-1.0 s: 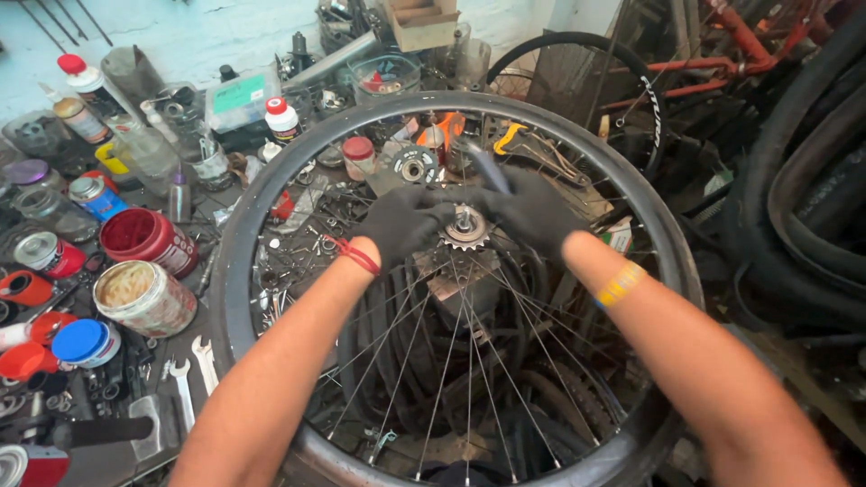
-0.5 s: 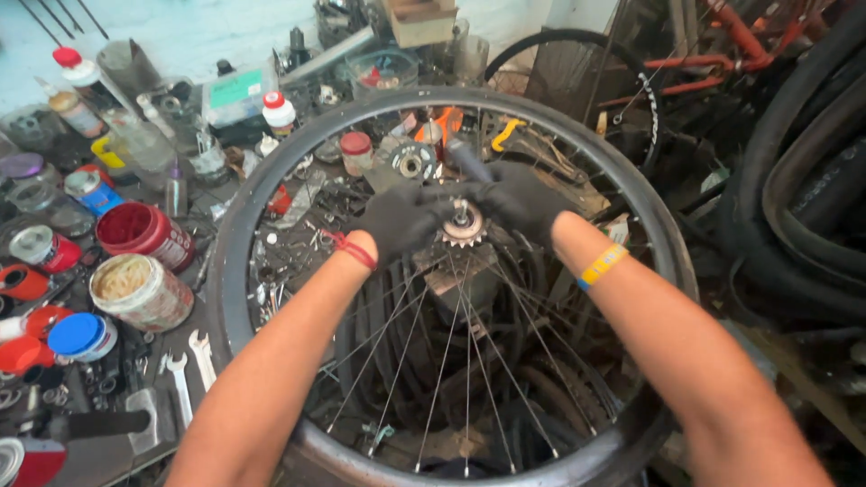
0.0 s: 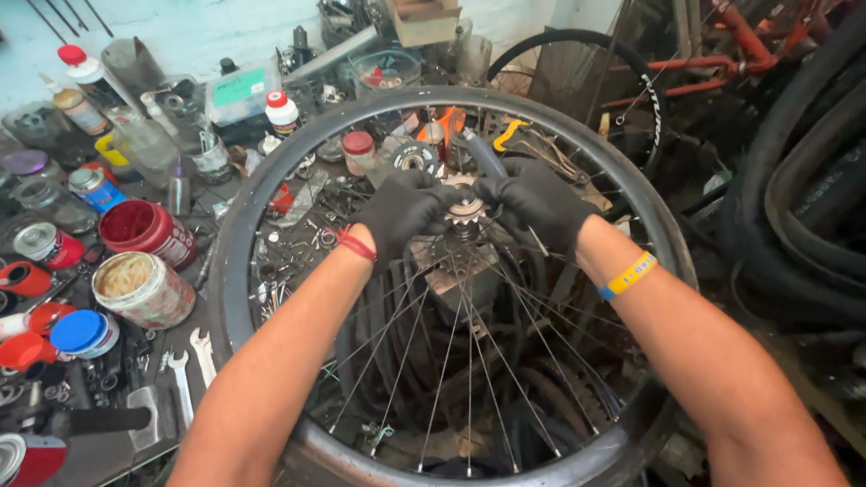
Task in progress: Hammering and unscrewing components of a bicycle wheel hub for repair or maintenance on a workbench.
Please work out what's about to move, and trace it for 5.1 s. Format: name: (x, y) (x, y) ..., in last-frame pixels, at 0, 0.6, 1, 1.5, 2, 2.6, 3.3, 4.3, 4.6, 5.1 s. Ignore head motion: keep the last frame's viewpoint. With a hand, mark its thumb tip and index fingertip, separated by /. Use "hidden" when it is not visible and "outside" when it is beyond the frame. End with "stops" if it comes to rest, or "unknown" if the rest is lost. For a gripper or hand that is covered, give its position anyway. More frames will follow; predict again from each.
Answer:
small toothed freewheel sprocket: (464, 204) (349, 227) (112, 485) (178, 409) (214, 367) (214, 367) (214, 367) hidden hidden hidden
blue-handled metal tool: (489, 165) (402, 193) (87, 463) (213, 486) (238, 406) (226, 438) hidden hidden hidden hidden
spoked bicycle wheel with black rim: (456, 287) (456, 287) (456, 287) (456, 287) (456, 287) (456, 287) (456, 287) (470, 274) (469, 273) (462, 271)
left hand: (463, 190)/(452, 193) (329, 227)/(331, 202) (86, 466)/(90, 452) (199, 373)/(200, 358) (198, 394)/(187, 374) (212, 464)/(223, 450) (206, 414)/(219, 401) (470, 244)/(455, 204) (464, 240)/(460, 204) (455, 234)/(449, 209)
right hand: (481, 190)/(484, 192) (386, 232)/(396, 227) outside/(108, 481) outside (220, 428)/(241, 402) (223, 346)/(246, 316) (359, 410)/(359, 401) (483, 228)/(477, 193) (472, 236)/(448, 190) (464, 239)/(445, 200)

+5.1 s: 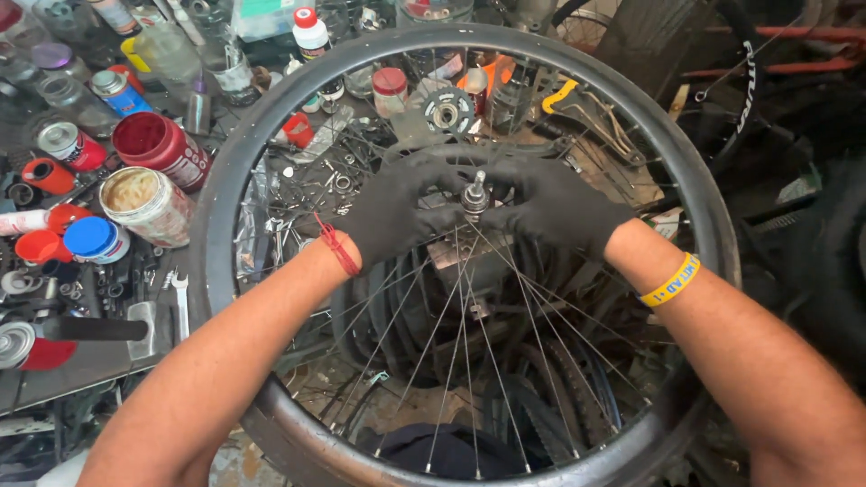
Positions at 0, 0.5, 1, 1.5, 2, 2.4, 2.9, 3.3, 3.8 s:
spoked bicycle wheel with black rim: (467, 257) (467, 259) (464, 260) (459, 260) (454, 259) (453, 262) (452, 266) (449, 273) (473, 276)
left hand: (464, 216)/(463, 186) (464, 219)/(467, 194) (462, 233)/(469, 214) (432, 228)/(443, 208) (436, 221)/(445, 198) (440, 218)/(452, 197) (428, 219)/(454, 204) (432, 217)/(457, 195) (460, 207)/(468, 179)
right hand: (471, 225)/(458, 176) (467, 216)/(467, 189) (472, 224)/(471, 197) (496, 225)/(486, 182) (500, 244)/(484, 217) (490, 242)/(485, 227) (504, 243)/(497, 205) (500, 240)/(498, 198) (485, 214)/(470, 191)

